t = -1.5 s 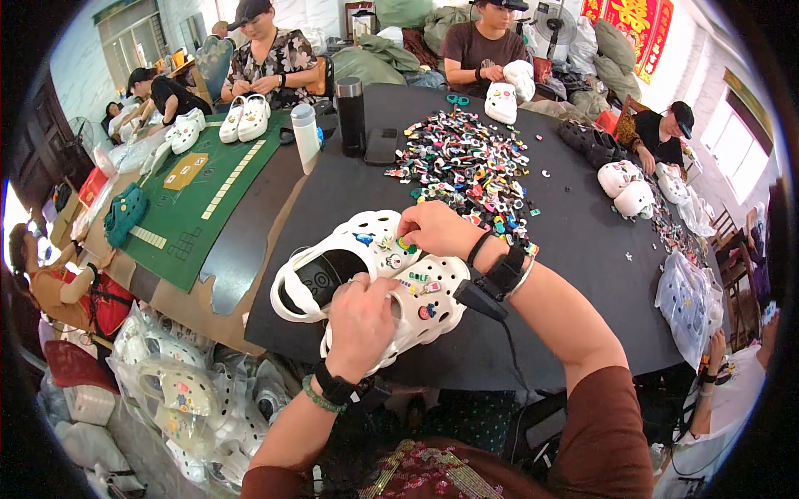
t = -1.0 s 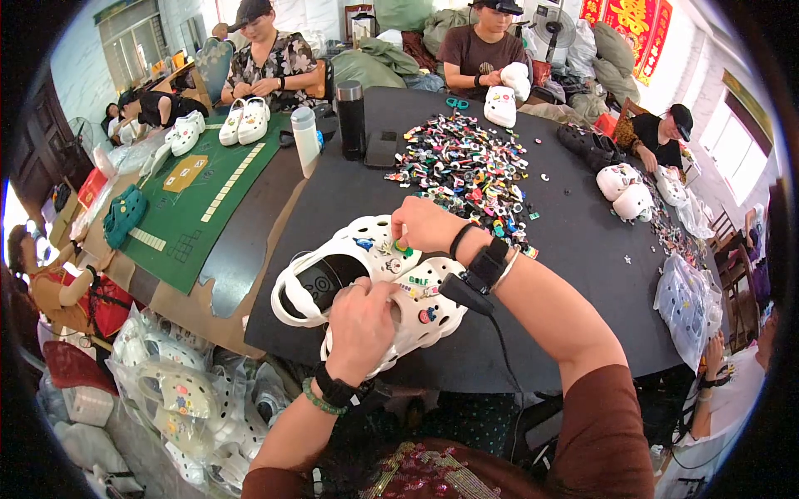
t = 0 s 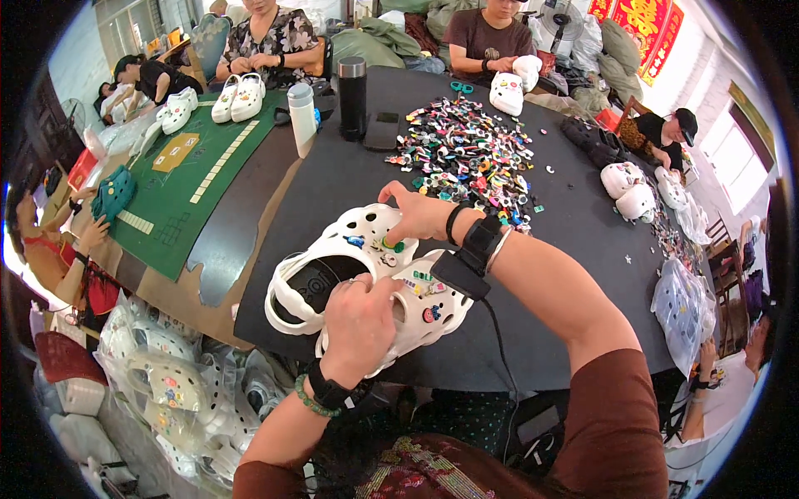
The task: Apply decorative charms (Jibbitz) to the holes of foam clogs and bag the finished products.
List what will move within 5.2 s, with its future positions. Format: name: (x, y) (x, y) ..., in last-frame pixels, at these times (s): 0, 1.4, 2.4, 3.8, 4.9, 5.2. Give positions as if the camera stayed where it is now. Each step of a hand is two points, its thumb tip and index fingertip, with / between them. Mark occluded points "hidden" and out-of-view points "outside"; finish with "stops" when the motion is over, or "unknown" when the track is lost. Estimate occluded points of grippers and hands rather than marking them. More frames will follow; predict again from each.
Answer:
left hand: (388, 299)/(396, 288) (385, 296)/(395, 284) (387, 297)/(397, 286) (330, 256)/(347, 249) (365, 255)/(374, 244) (364, 252)/(372, 244)
right hand: (391, 246)/(384, 205) (404, 232)/(409, 230) (399, 238)/(393, 205) (379, 233)/(380, 225) (380, 233)/(384, 195) (381, 229)/(385, 216)

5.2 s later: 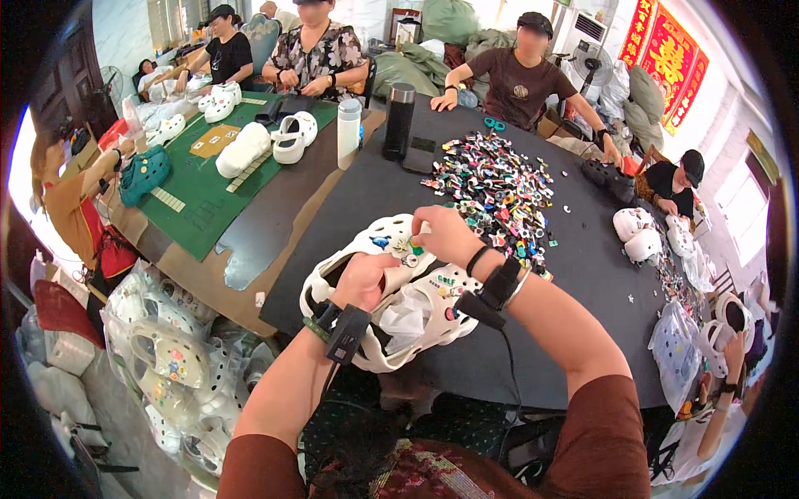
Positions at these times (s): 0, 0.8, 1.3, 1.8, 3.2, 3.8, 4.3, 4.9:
pair of white platform clogs with charms: (393, 287) (394, 287) (393, 285) (398, 287) (391, 287) (379, 288) (279, 212) (237, 179)
left hand: (396, 258)/(402, 253) (400, 260)/(407, 253) (400, 268)/(406, 253) (401, 258)/(404, 256) (385, 307)/(361, 287) (365, 305)/(363, 296) (256, 230)/(253, 224) (235, 199)/(232, 192)
right hand: (413, 240)/(418, 229) (416, 245)/(417, 218) (412, 245)/(410, 217) (414, 247)/(413, 211) (412, 233)/(419, 222) (494, 276)/(497, 263) (500, 323)/(502, 311) (499, 331)/(500, 319)

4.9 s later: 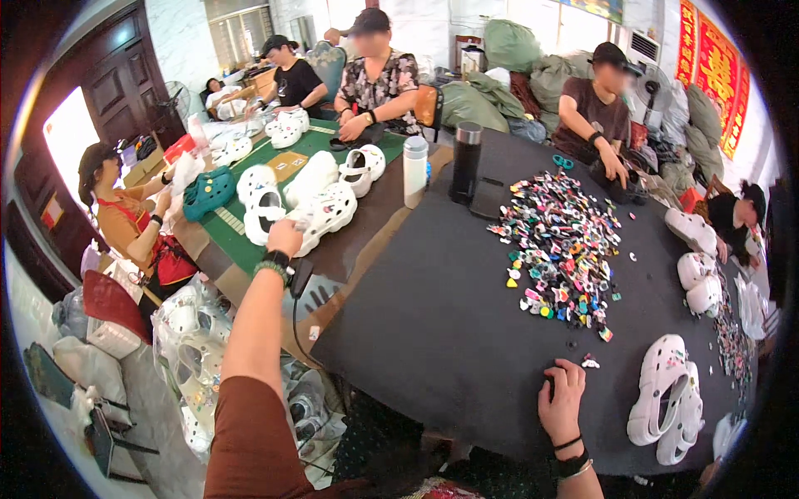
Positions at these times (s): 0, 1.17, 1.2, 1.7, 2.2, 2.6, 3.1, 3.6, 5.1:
pair of white clogs with golf and star charms: (667, 399) (662, 391) (661, 390) (663, 388) (661, 385) (515, 360) (474, 376) (463, 373) (439, 350)
left hand: (295, 231)/(293, 223) (390, 341)/(391, 322) (390, 341)/(391, 322) (391, 342)/(392, 323) (396, 345)/(397, 326) (405, 365)/(405, 334) (425, 387)/(410, 342) (406, 379)/(402, 327) (444, 306)/(450, 310)
right hand: (548, 387)/(550, 376) (675, 411)/(690, 409) (675, 409)/(690, 407) (664, 385)/(687, 384) (672, 384)/(688, 378) (535, 370)/(558, 361) (536, 410)/(551, 385) (513, 417)/(523, 409) (404, 441)/(418, 416)

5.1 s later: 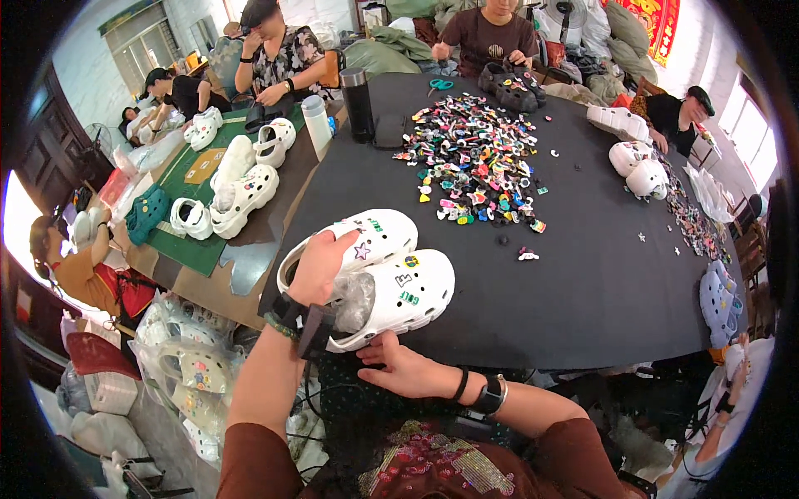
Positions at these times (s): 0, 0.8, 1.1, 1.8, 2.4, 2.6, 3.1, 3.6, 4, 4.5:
pair of white clogs with golf and star charms: (370, 277) (362, 272) (362, 271) (364, 270) (361, 268) (360, 271) (357, 270) (354, 276) (325, 265) (239, 176)
green GOLF lettering charm: (376, 225) (385, 234) (388, 233) (388, 229) (468, 197) hidden hidden hidden hidden hidden
left hand: (354, 230)/(366, 235) (364, 251)/(367, 245) (366, 251)/(369, 241) (371, 250)/(362, 261) (372, 249)/(364, 253) (370, 248)/(362, 252) (341, 308)/(315, 252) (332, 289)/(322, 273) (313, 280)/(303, 275) (241, 198)/(228, 202)
right hand: (361, 373)/(371, 347) (398, 249)/(383, 221) (400, 249)/(386, 222) (401, 235)/(394, 230) (464, 201)/(469, 193) (495, 229)/(497, 204) (493, 296)/(494, 281) (494, 296)/(496, 282) (496, 299)/(497, 284) (493, 302)/(491, 287)

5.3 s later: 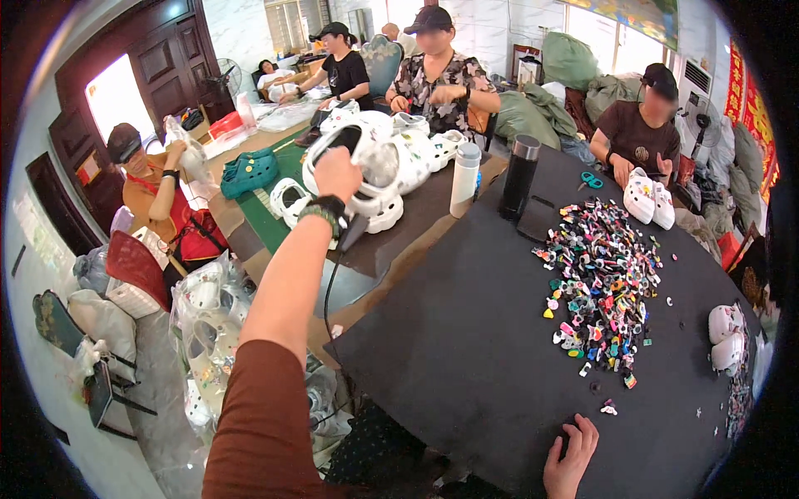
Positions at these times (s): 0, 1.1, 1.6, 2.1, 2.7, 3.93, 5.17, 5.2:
pair of white clogs with golf and star charms: (372, 157) (366, 187) stops
plastic bag of white clogs: hidden (187, 304) (187, 304) (187, 304) (187, 304) (195, 303) (262, 404) (268, 403)
left hand: (357, 167)/(347, 164) (230, 345)/(218, 336) (238, 270)/(238, 252) (268, 241)/(263, 219) (248, 273)/(230, 272) (226, 306)/(221, 307) (213, 421)/(215, 419) (219, 423)/(221, 421)
right hand: (571, 435)/(578, 423) (561, 431)/(567, 419) (554, 430)/(562, 418) (555, 432)/(562, 418) (557, 423)/(559, 411) (571, 423)/(575, 411) (580, 432)/(582, 421) (582, 433)/(584, 421)

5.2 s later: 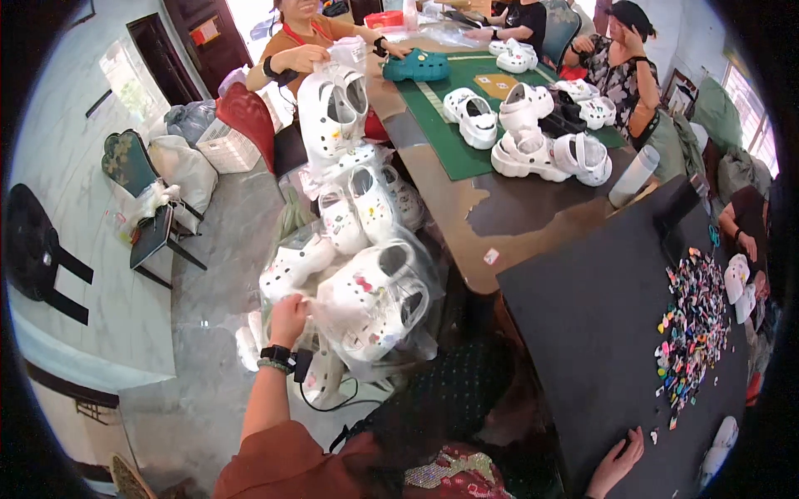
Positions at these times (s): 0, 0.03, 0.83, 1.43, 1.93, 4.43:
plastic bag of white clogs: (372, 299) (378, 300) (381, 319) (386, 328) (399, 294) hidden
plastic bag of cream clogs: (330, 232) (330, 232) (330, 232) (330, 232) (315, 339) hidden
left hand: (296, 299)/(298, 297) (302, 302)/(304, 301) (295, 310)/(300, 309) (316, 341)/(321, 340) (319, 369)/(317, 366) unknown
right hand: (625, 447)/(631, 437) (626, 447)/(632, 438) (438, 393)/(440, 379) (382, 342)/(408, 322) (362, 350)/(367, 303) unknown

